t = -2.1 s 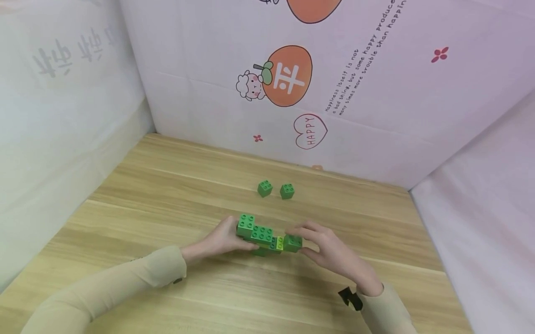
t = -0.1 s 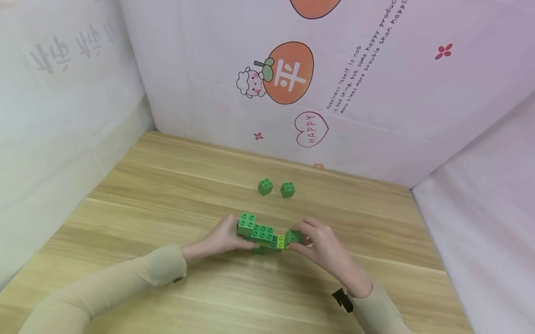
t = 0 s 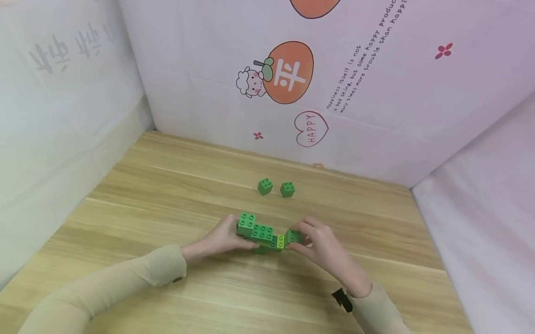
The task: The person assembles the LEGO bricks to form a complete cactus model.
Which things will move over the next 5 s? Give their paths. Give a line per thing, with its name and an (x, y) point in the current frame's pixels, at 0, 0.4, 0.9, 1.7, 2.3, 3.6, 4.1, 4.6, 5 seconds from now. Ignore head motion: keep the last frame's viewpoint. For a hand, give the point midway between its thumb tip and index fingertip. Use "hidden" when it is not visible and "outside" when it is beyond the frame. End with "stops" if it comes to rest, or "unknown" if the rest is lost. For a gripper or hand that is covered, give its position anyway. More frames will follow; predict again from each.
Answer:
right hand: (297, 241) (296, 240) (298, 239) (301, 237) (309, 225) (300, 186) (299, 189) (301, 190) (305, 193)

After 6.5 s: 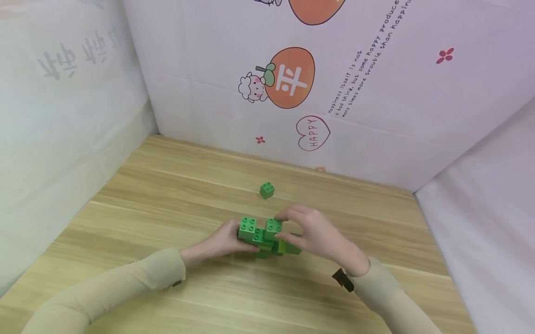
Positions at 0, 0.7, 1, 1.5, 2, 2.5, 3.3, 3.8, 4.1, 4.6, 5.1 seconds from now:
right hand: (284, 229) (280, 232) (280, 233) (279, 234) (278, 234) (280, 227) (286, 198) (282, 189) (278, 188) (280, 192) (283, 194)

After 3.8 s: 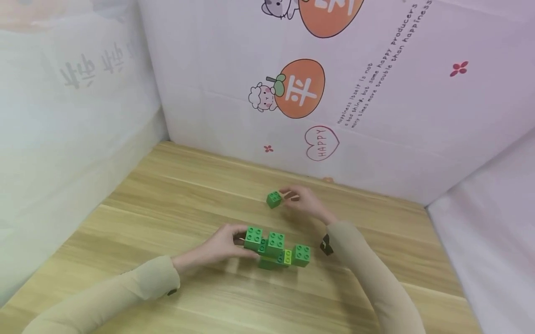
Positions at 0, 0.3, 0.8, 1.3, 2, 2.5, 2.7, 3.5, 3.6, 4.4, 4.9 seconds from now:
green 2x2 building brick: (273, 199) (273, 199) (276, 202) (278, 204) (280, 213) (284, 218) (283, 222) (280, 234) (280, 234) (280, 237) (279, 239)
right hand: (290, 198) (286, 197) (288, 201) (290, 203) (294, 213) (299, 218) (299, 222) (292, 232) (292, 233) (290, 235) (290, 239)

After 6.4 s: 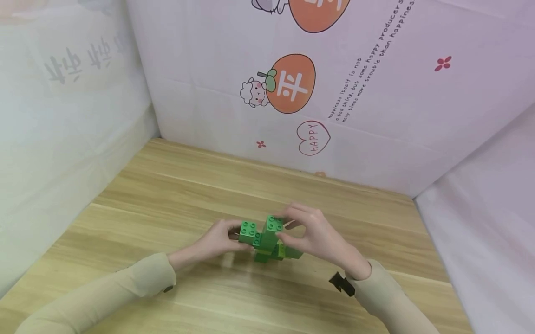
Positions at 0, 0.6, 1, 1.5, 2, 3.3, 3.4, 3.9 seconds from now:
right hand: (284, 228) (284, 227) (282, 228) (282, 229) (282, 229) (308, 247) stops

